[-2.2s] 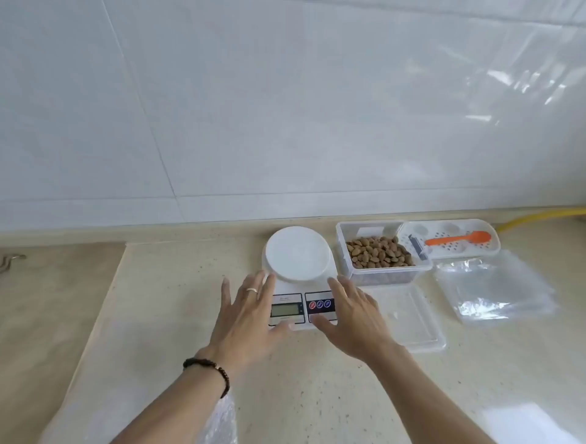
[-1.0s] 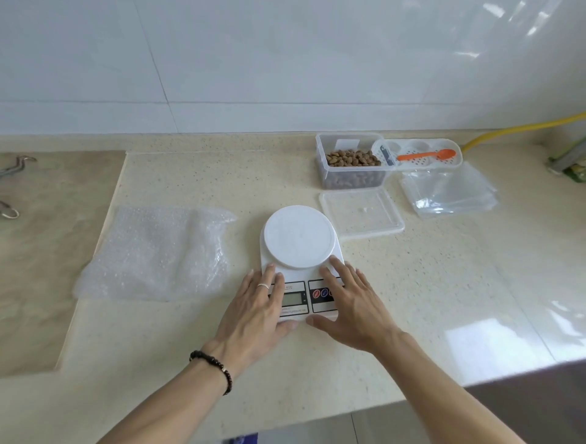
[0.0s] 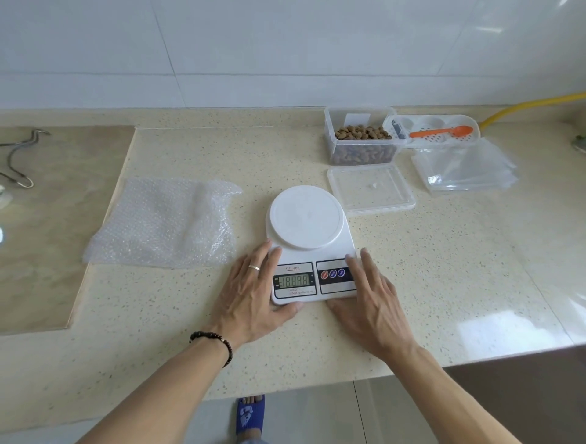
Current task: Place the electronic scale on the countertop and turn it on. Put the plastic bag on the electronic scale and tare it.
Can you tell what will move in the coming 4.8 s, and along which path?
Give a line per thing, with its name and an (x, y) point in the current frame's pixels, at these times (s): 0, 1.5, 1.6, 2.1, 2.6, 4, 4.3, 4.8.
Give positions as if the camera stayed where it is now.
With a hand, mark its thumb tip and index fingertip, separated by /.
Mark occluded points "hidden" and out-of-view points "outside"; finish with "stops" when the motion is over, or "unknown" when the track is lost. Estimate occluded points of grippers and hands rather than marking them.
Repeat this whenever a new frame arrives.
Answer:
clear plastic zip bag: (463, 166) (463, 166) (463, 166) (463, 166) (463, 166) (467, 157) (476, 135) (347, 172)
left hand: (300, 301)/(275, 250) (299, 297)/(268, 242) (299, 297)/(268, 243) (298, 297)/(267, 244) (316, 254)/(293, 212) (443, 154)/(440, 130) (437, 139)/(449, 140) (293, 143)/(306, 145)
right hand: (329, 300)/(347, 255) (330, 297)/(340, 262) (332, 298)/(338, 267) (332, 296)/(338, 267) (374, 252)/(388, 227) (464, 181)/(465, 173) (471, 149)/(478, 129) (406, 168)/(396, 161)

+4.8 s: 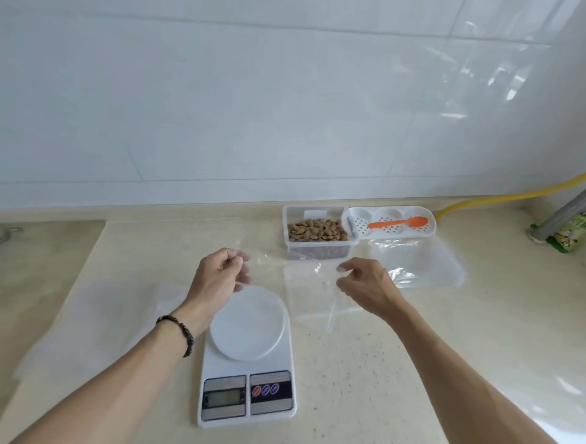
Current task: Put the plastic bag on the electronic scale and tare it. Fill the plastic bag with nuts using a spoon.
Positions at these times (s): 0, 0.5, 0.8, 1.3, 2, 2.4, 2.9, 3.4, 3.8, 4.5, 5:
clear plastic zip bag: (288, 286) (253, 303) (245, 307) stops
orange plastic spoon: (399, 222) (399, 222) (399, 222) (399, 222) (399, 222) (399, 222) (399, 222) (399, 222) (392, 223) (401, 184) (349, 216)
left hand: (236, 260)/(248, 263) (211, 275)/(213, 264) (212, 298)/(204, 274) (217, 411)/(205, 360) (221, 415)/(205, 359) (219, 414)/(204, 360) (272, 331)/(266, 295) (391, 237)/(377, 223) (390, 220)/(382, 211) (383, 190)/(390, 191) (333, 234)/(333, 237)
right hand: (344, 284)/(338, 272) (302, 310)/(307, 297) (307, 308)/(321, 297) (278, 410)/(286, 380) (275, 415)/(280, 389) (273, 411)/(283, 382) (326, 320)/(339, 296) (411, 239)/(415, 228) (400, 219)/(395, 214) (413, 191)/(415, 184) (346, 210)/(343, 229)

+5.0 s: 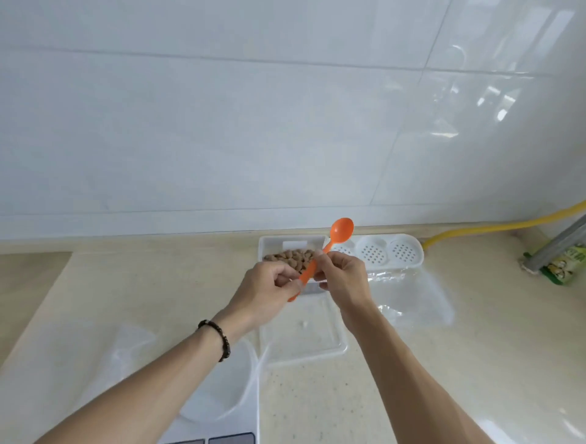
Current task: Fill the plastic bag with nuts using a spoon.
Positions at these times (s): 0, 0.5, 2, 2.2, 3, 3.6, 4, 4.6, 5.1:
clear plastic zip bag: (212, 364) (206, 360) (223, 303) (222, 295) (250, 263) (257, 262) (268, 258) (270, 247) (268, 246)
orange plastic spoon: (321, 255) (297, 342) (267, 287) (270, 283) (326, 251) (325, 274) (335, 262) (308, 242) (294, 231)
left hand: (301, 279)/(302, 282) (236, 351)/(243, 326) (233, 338)/(234, 254) (236, 314)/(234, 263) (260, 281)/(254, 243) (265, 278)/(257, 237) (277, 275)/(266, 236) (290, 263)/(276, 224) (285, 261)/(271, 226)
right hand: (317, 251)/(313, 272) (274, 355)/(282, 355) (234, 302)/(234, 298) (239, 296)/(238, 297) (337, 251)/(332, 242) (334, 276)/(333, 266) (351, 268)/(352, 259) (327, 239)/(322, 230) (311, 221)/(305, 215)

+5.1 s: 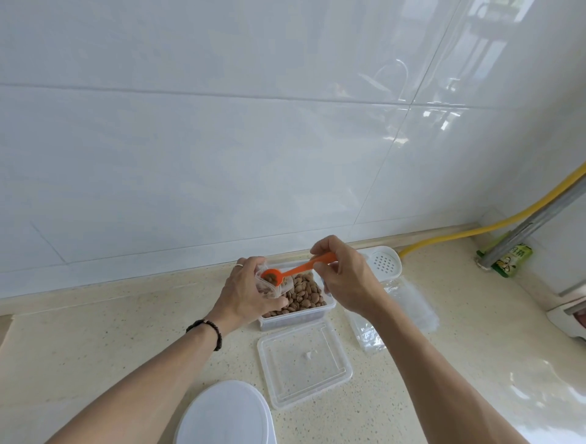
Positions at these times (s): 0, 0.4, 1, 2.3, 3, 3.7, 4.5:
clear plastic zip bag: (268, 285) (266, 281) (256, 294) (273, 285) (259, 293) (270, 280) (257, 289)
orange plastic spoon: (299, 269) (308, 258) (311, 289) (311, 258) (316, 290) (296, 265) (308, 291)
left hand: (289, 299)/(267, 261) (283, 294)/(259, 258) (269, 312)/(253, 266) (291, 297)/(263, 258) (273, 307)/(253, 264) (293, 290)/(266, 253) (272, 304)/(250, 266)
right hand: (319, 259)/(314, 256) (329, 254)/(324, 252) (326, 289)/(323, 282) (331, 259)/(325, 257) (333, 291)/(329, 284) (309, 260)/(305, 260) (322, 288)/(319, 282)

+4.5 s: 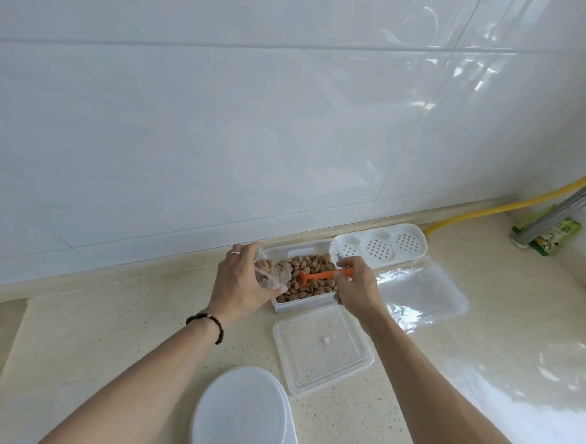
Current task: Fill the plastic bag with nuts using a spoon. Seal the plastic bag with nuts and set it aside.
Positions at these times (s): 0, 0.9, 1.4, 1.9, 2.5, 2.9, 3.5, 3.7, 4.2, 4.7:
clear plastic zip bag: (270, 273) (282, 262) (283, 265) (351, 349) (378, 408) (360, 385) (330, 374) (302, 377) (278, 388) (258, 419)
orange plastic spoon: (326, 275) (327, 249) (338, 256) (417, 378) outside outside stops
left hand: (287, 289)/(262, 248) (309, 272)/(272, 235) (314, 279)/(274, 237) (385, 378)/(344, 310) outside/(370, 351) (394, 425)/(351, 327) outside/(309, 279) (340, 404)/(283, 274) (261, 353)/(255, 370) (251, 386)/(242, 380)
right hand: (341, 271)/(338, 264) (351, 245)/(347, 241) (366, 261)/(358, 261) (437, 408)/(442, 404) outside (397, 381)/(397, 398) (378, 331)/(369, 350) (357, 322)/(353, 343) (363, 319)/(350, 329) (328, 388)/(323, 395)

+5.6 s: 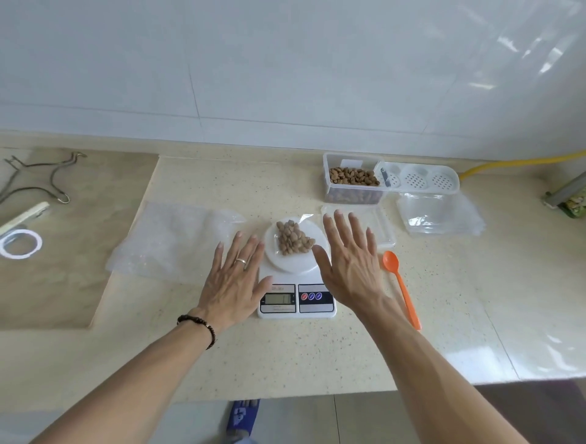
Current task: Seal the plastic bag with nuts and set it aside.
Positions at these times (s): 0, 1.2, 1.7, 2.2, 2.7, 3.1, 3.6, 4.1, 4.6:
clear plastic zip bag: (300, 233) (315, 238) (341, 182) (363, 167) (373, 150) (399, 134) (487, 157) (576, 178) (564, 243)
left hand: (270, 274)/(257, 246) (343, 213)/(341, 206) (345, 152)/(341, 168) (385, 120)/(384, 139) (416, 99)/(403, 112) (422, 80)/(412, 94) (500, 112)/(490, 123) (566, 144)/(572, 150) (533, 211)/(531, 216)
right hand: (318, 244)/(328, 214) (360, 245)/(358, 252) (366, 179)/(369, 188) (401, 133)/(398, 150) (418, 105)/(419, 114) (454, 105)/(449, 113) (538, 128)/(520, 143) (548, 218)/(539, 209) (574, 268)/(583, 270)

